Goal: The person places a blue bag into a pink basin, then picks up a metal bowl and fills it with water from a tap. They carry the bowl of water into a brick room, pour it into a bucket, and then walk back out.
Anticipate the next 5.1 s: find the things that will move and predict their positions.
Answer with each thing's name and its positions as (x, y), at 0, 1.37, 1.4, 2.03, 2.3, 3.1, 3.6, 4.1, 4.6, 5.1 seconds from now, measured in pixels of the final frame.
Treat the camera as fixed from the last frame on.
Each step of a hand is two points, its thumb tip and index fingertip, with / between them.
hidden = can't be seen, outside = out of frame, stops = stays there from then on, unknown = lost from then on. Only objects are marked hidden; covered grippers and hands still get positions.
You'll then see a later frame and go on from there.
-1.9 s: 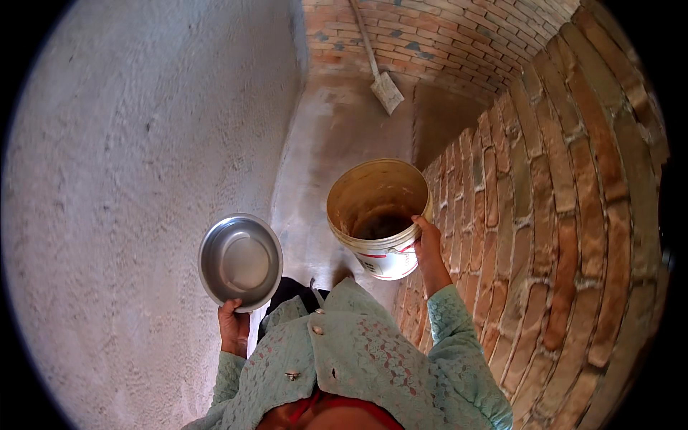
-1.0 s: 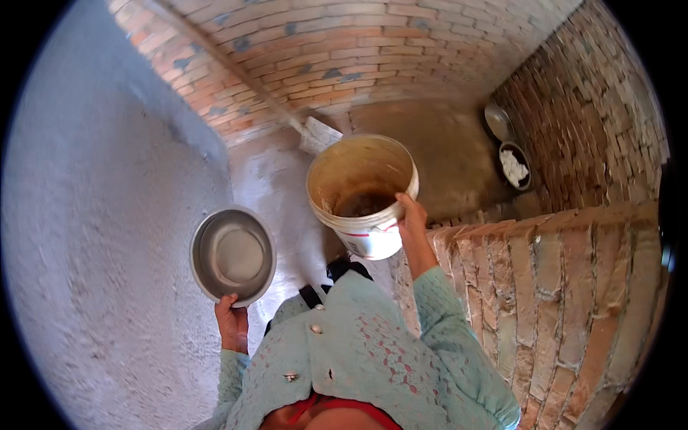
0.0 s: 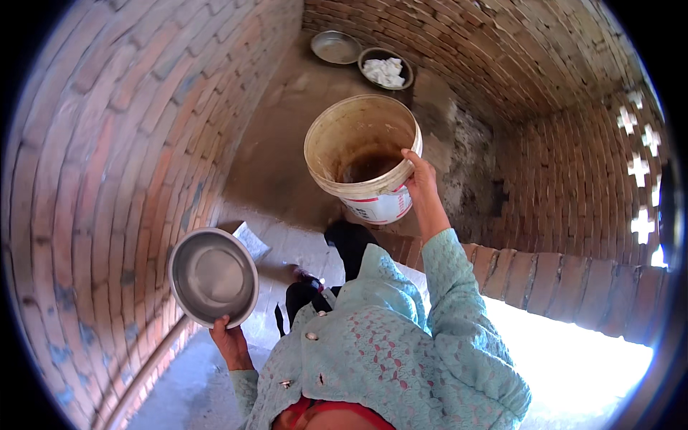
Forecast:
shiny metal bowl: (213, 277) (319, 29) (323, 26) (388, 17) (401, 21) (406, 29) (409, 33) (413, 29) (415, 19) (416, 17)
stained white plastic bucket: (363, 157) (455, 118) (455, 119) (470, 141) (488, 130) (503, 158) (534, 182) (548, 187) (539, 191) (503, 139)
left hand: (225, 317)/(214, 301) (300, 32)/(300, 33) (304, 30)/(304, 31) (378, 15)/(374, 18) (388, 16)/(386, 19) (399, 23)/(396, 27) (406, 26)/(400, 31) (408, 24)/(403, 26) (407, 13)/(404, 16) (404, 9)/(402, 11)
right hand: (405, 152)/(407, 152) (486, 126)/(481, 136) (486, 127)/(482, 137) (488, 152)/(484, 162) (502, 147)/(500, 154) (519, 154)/(518, 170) (528, 165)/(534, 177) (536, 168)/(545, 180) (537, 172)/(543, 187) (520, 159)/(515, 166)

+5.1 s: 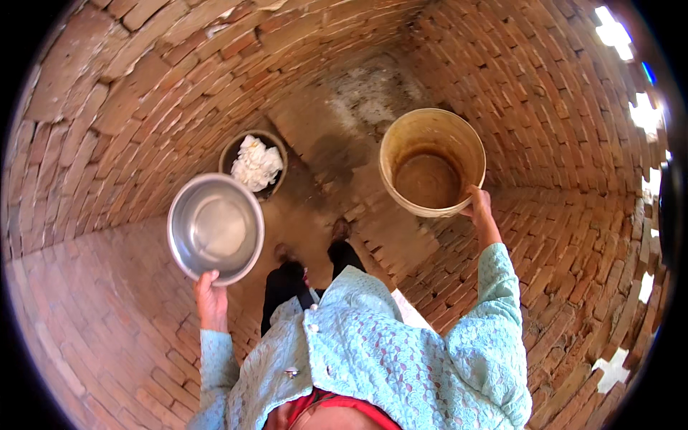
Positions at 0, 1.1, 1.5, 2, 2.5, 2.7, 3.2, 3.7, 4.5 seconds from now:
shiny metal bowl: (216, 229) (195, 213) (171, 242) (170, 257) (171, 256) (170, 253) (187, 247) (202, 258) (201, 255)
stained white plastic bucket: (432, 163) (337, 189) (355, 145) (355, 164) (352, 177) (365, 171) (415, 189) (482, 148) (524, 119)
left hand: (212, 274)/(208, 258) (195, 263)/(189, 244) (180, 288)/(175, 271) (180, 299)/(177, 286) (180, 297)/(178, 283) (180, 294)/(178, 280) (194, 288)/(192, 276) (210, 296)/(207, 284) (209, 293)/(205, 279)
right hand: (468, 187)/(466, 190) (375, 225)/(372, 218) (387, 192)/(387, 183) (399, 199)/(393, 198) (395, 210)/(388, 206) (399, 201)/(394, 201) (449, 185)/(448, 191) (462, 130)/(483, 130) (490, 106)/(510, 106)

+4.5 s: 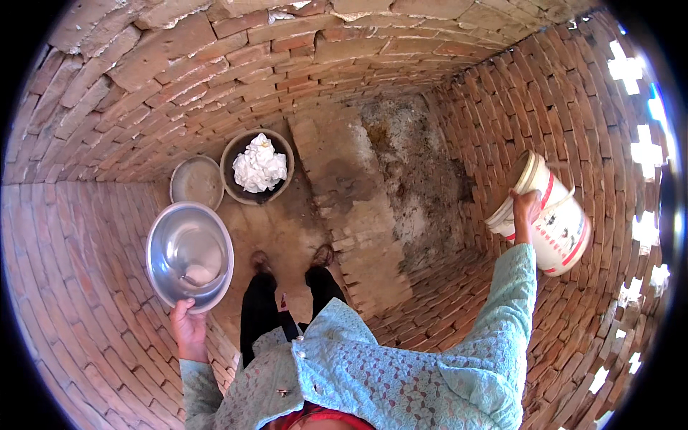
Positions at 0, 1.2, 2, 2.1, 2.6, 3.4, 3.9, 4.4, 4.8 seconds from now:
shiny metal bowl: (189, 257) (260, 202) (203, 174) (173, 192) (155, 237) (155, 244) (155, 258) (161, 275) (174, 259)
stained white plastic bucket: (539, 214) (306, 237) (354, 179) (350, 186) (385, 218) (371, 247) (352, 231) (348, 254) (358, 281)
left hand: (189, 300)/(188, 283) (216, 246)/(202, 203) (188, 249)/(174, 220) (170, 256)/(156, 229) (158, 282)/(146, 265) (157, 285)/(150, 270) (159, 294)/(154, 282) (163, 306)/(161, 293) (169, 291)/(170, 279)
right hand: (513, 192)/(531, 197) (347, 266)/(347, 260) (374, 239)/(380, 233) (375, 246)/(379, 242) (397, 264)/(400, 264) (392, 295)/(395, 290) (377, 285)/(379, 281) (368, 293)/(369, 294) (367, 317)/(366, 319)

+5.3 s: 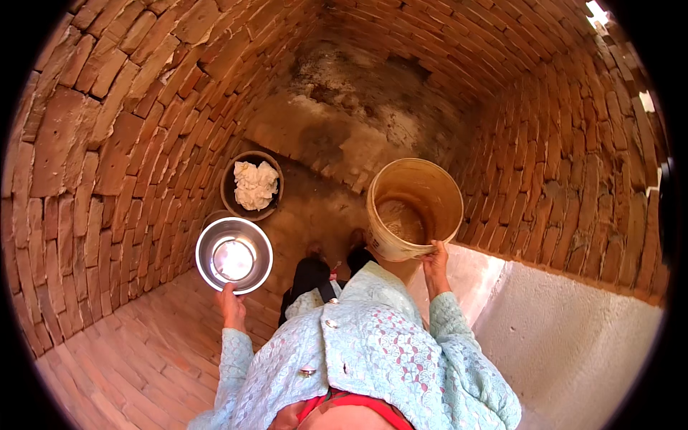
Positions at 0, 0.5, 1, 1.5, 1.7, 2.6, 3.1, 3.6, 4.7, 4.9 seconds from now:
shiny metal bowl: (234, 256) (247, 255) (269, 240) (308, 233) (318, 226) (397, 248) (427, 256) hidden (496, 225) (497, 201)
stained white plastic bucket: (414, 210) (426, 243) (443, 282) (461, 311) (467, 317) (525, 318) (530, 309) (545, 276) (574, 163) (574, 146)
left hand: (233, 283)/(229, 277) (239, 281)/(236, 272) (253, 262)/(252, 249) (286, 248)/(287, 230) (295, 239)/(294, 220) (355, 245)/(357, 232) (427, 258)/(425, 246) (439, 292)/(430, 285) (496, 230)/(493, 231) (497, 207)/(494, 208)
right hand: (433, 241)/(434, 242) (440, 279)/(440, 280) (446, 318)/(447, 318) (454, 343)/(454, 342) (458, 347)/(458, 346) (512, 346)/(511, 344) (521, 335)/(521, 333) (542, 302)/(542, 299) (582, 184)/(580, 182) (584, 166)/(581, 164)

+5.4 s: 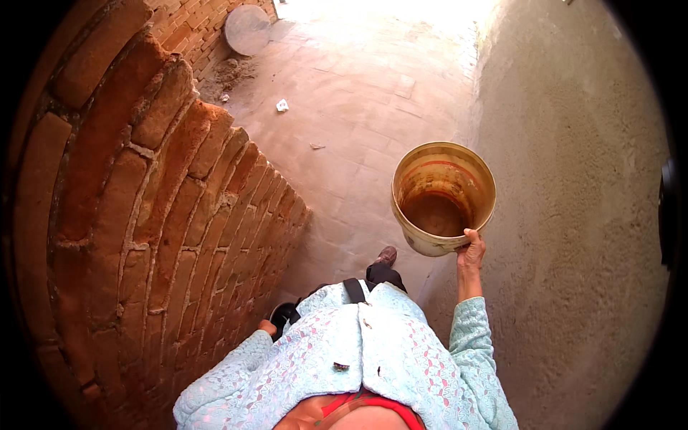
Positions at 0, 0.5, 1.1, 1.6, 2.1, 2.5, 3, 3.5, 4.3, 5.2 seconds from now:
shiny metal bowl: (283, 318) (306, 296) (329, 224) (338, 182) (332, 137) (367, 130) (376, 112) (363, 117) (291, 83) outside
stained white plastic bucket: (443, 198) (431, 123) (417, 53) (380, 26) (333, 11) (293, 24) (279, 38) (286, 42) stops
left hand: (274, 328)/(271, 328) (304, 307)/(296, 310) (329, 230)/(321, 238) (338, 188)/(336, 195) (328, 141)/(326, 150) (369, 130)/(365, 137) (371, 112)/(368, 119) (358, 115)/(354, 124) (292, 87)/(284, 90) outside
right hand: (469, 229)/(469, 221) (461, 144)/(458, 142) (447, 61)/(448, 65) (403, 27)/(404, 30) (356, 8)/(357, 10) (313, 20)/(314, 22) (296, 37)/(297, 38) (305, 49)/(313, 55) (400, 28)/(405, 35) outside

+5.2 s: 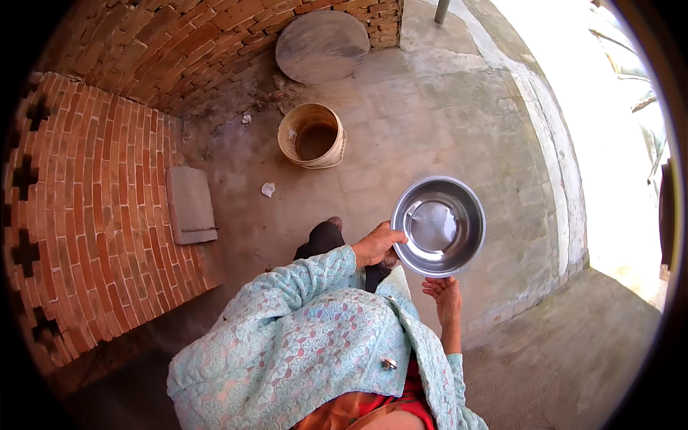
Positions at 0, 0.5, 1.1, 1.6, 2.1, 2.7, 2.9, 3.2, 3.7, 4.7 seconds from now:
shiny metal bowl: (437, 227) (507, 158) (523, 99) (550, 98) (578, 100) (594, 109) (607, 119) (621, 127) (630, 138) (649, 197)
left hand: (408, 237)/(415, 232) (481, 166)/(484, 165) (514, 104)/(510, 105) (545, 98)/(541, 100) (575, 99)/(572, 100) (593, 108)/(590, 108) (605, 114)/(602, 114) (619, 121)/(617, 122) (630, 131)/(627, 129) (651, 188)/(648, 188)
right hand: (458, 280)/(439, 271) (502, 282)/(499, 281) (518, 290)/(509, 291) (583, 255)/(577, 262) (569, 259)/(560, 263) (628, 214)/(625, 219) (623, 222)/(618, 229) (613, 238)/(606, 241) (641, 216)/(638, 220) (629, 242)/(626, 242)

